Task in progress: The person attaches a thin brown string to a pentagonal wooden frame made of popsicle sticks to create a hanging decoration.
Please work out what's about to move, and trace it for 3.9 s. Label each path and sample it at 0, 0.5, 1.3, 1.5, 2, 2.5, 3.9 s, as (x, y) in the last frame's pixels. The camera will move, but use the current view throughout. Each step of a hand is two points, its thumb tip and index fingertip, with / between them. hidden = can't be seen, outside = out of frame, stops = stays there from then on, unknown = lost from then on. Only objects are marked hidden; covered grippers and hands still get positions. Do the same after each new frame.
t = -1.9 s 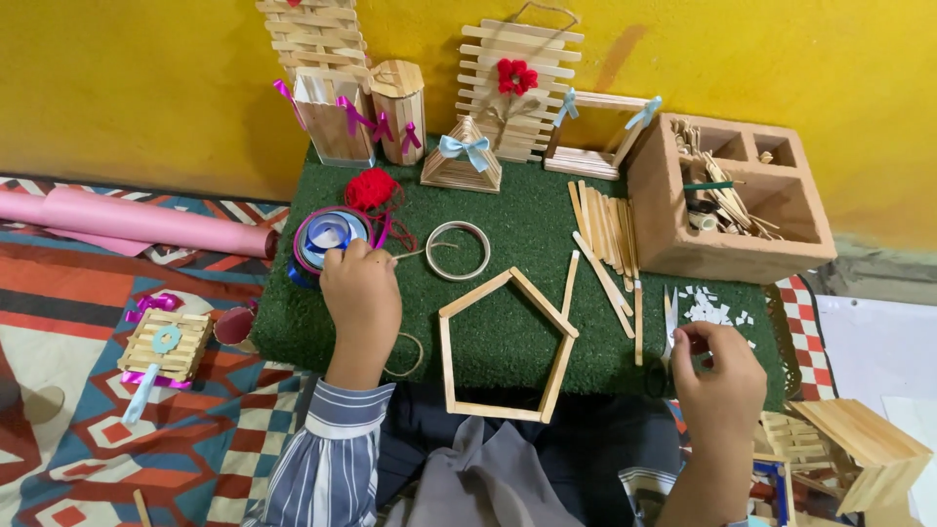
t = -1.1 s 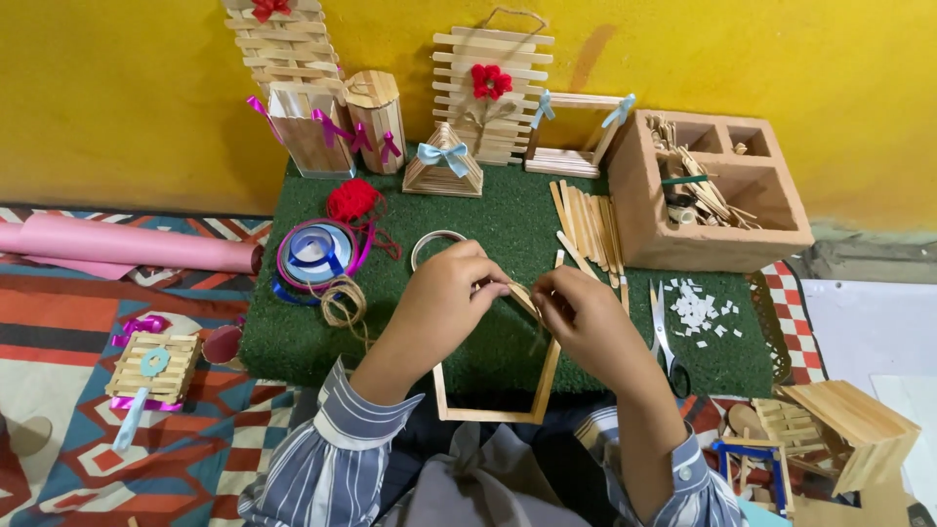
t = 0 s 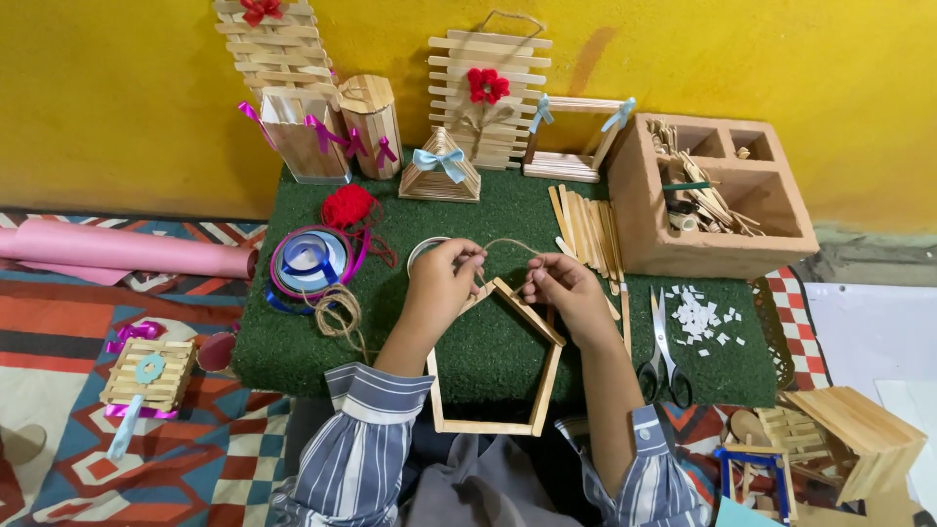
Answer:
left hand: (479, 263)/(486, 257) (482, 271)/(487, 252) (480, 275)/(483, 254) (480, 276)/(482, 254) (483, 278)/(480, 257) (468, 278)/(485, 278) (467, 307)/(488, 295)
right hand: (536, 274)/(530, 263) (533, 276)/(533, 264) (521, 283)/(528, 267) (518, 285)/(526, 267) (515, 290)/(518, 273) (515, 294)/(528, 277) (538, 307)/(520, 295)

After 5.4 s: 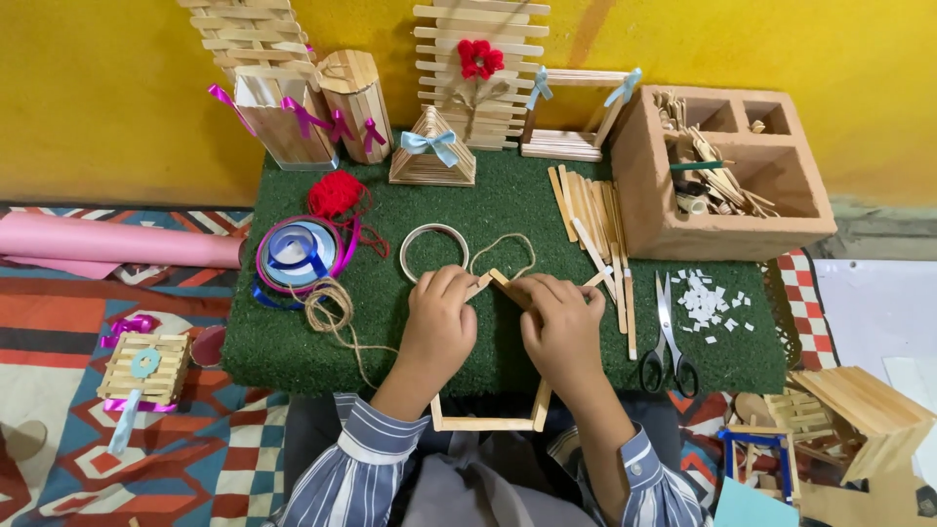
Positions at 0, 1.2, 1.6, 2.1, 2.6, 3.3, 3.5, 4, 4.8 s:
roll of white tape: (433, 255) (434, 256) (451, 270) (469, 322) (475, 347) (448, 372) (457, 375) (474, 403) (482, 417)
black-handled scissors: (666, 335) (666, 335) (666, 335) (666, 335) (666, 335) (675, 351) (675, 360) (561, 414) (562, 429)
left hand: (458, 303)/(482, 285) (439, 291)/(435, 283) (446, 302)/(448, 300) (490, 378)/(489, 359) (481, 390)/(490, 357) (457, 383)/(453, 330) (466, 397)/(465, 339) (478, 434)/(491, 377) (485, 452)/(504, 414)
right hand: (533, 306)/(510, 283) (533, 279)/(545, 283) (525, 315)/(520, 291) (498, 365)/(513, 328) (524, 381)/(540, 337) (684, 397)/(689, 370) (686, 418)/(684, 354) (602, 467)/(575, 412) (603, 459)/(572, 418)

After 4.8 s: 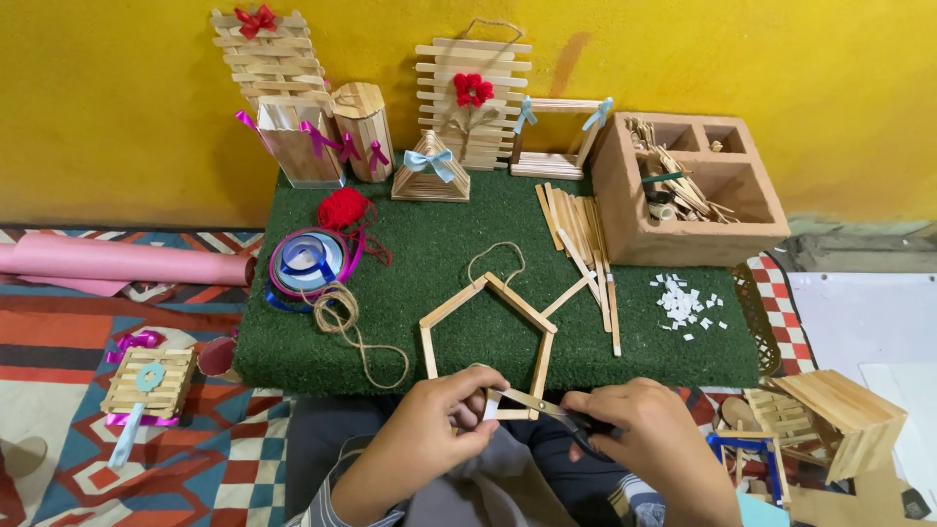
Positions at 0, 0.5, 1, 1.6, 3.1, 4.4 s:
roll of white tape: (486, 397) (484, 391) (501, 402) (512, 389) (447, 256) (447, 256)
black-handled scissors: (559, 414) (604, 330) (597, 311) stops
left hand: (490, 431)/(506, 395) (484, 423)/(493, 364) (507, 420)/(511, 369) (527, 430)/(527, 359) (482, 282)/(505, 279) (499, 288)/(501, 281)
right hand: (597, 442)/(568, 403) (623, 374)/(625, 333) (574, 356)/(569, 341) (529, 368)/(534, 356) (514, 292)/(516, 294) (528, 298)/(514, 290)

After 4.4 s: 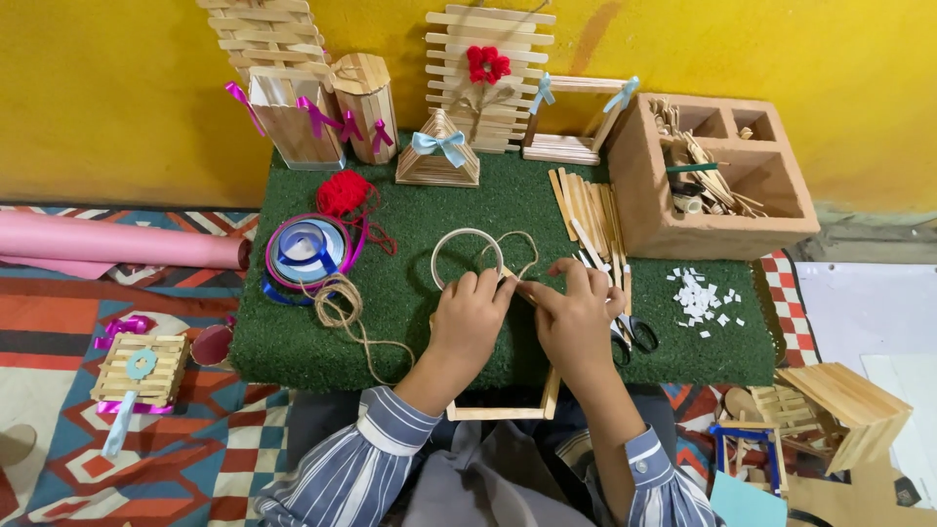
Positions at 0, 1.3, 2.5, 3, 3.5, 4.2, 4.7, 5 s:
roll of white tape: (467, 261) (467, 261) (450, 314) (467, 339) (477, 364) (486, 373) (494, 384) (511, 385)
black-handled scissors: (612, 306) (612, 306) (614, 316) (626, 342) (541, 392) (555, 392) (617, 327) (612, 308)
left hand: (510, 285)/(512, 278) (481, 281)/(503, 249) (460, 346)/(455, 313) (471, 361)/(474, 325) (481, 391)/(496, 360) (491, 397)/(498, 390) (490, 392)/(492, 352) (506, 405)/(515, 362)
right hand: (541, 296)/(526, 287) (542, 315)/(518, 285) (624, 360)/(639, 333) (642, 388)/(638, 341) (573, 434)/(549, 381) (580, 420)/(565, 375) (613, 361)/(622, 338) (532, 383)/(532, 371)

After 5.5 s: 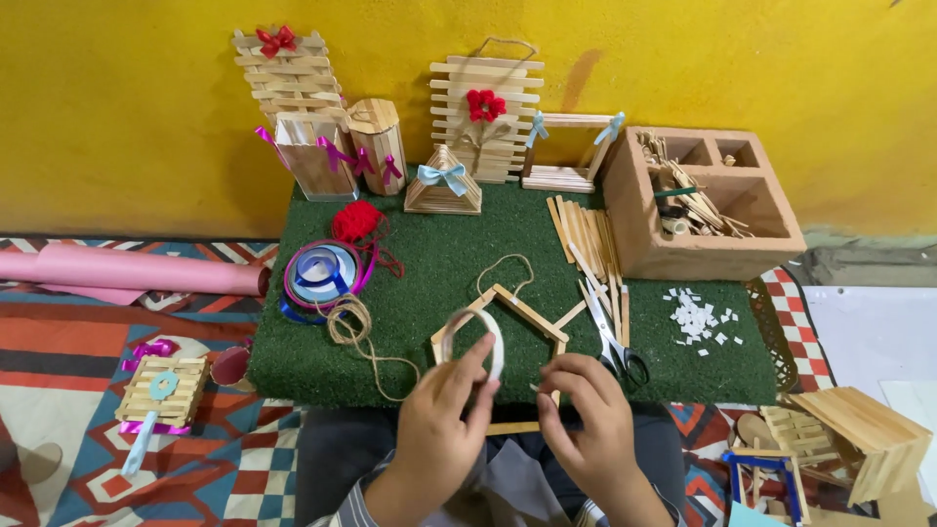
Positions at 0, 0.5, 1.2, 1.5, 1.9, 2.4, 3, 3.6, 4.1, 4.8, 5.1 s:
pentagonal popsicle stick frame: (499, 362) (499, 362) (507, 360) (508, 360) (507, 358) (509, 358) (508, 359) (533, 360) (492, 376) stops
short piece of brown string: (509, 256) (509, 256) (500, 257) (500, 258) (501, 257) (500, 259) (512, 253) (526, 221) (457, 257) (481, 258) (486, 265)
roll of white tape: (471, 346) (405, 289) stops
left hand: (489, 388)/(490, 335) (428, 318)/(435, 301) (475, 315)/(488, 299) (475, 316)/(491, 297) (475, 315)/(492, 298) (478, 318)/(493, 298) (479, 317)/(492, 301) (520, 364)/(487, 294) (470, 367)/(478, 299) (469, 349)/(484, 311) (469, 337)/(476, 314)
right hand: (539, 401)/(543, 389) (520, 372)/(524, 367) (502, 295)/(501, 291) (501, 296)/(500, 293) (501, 300)/(505, 295) (505, 294)/(511, 283) (558, 322)/(574, 323) (555, 366)/(584, 351) (512, 388)/(531, 351) (520, 337)/(522, 332) (513, 335)/(516, 336)

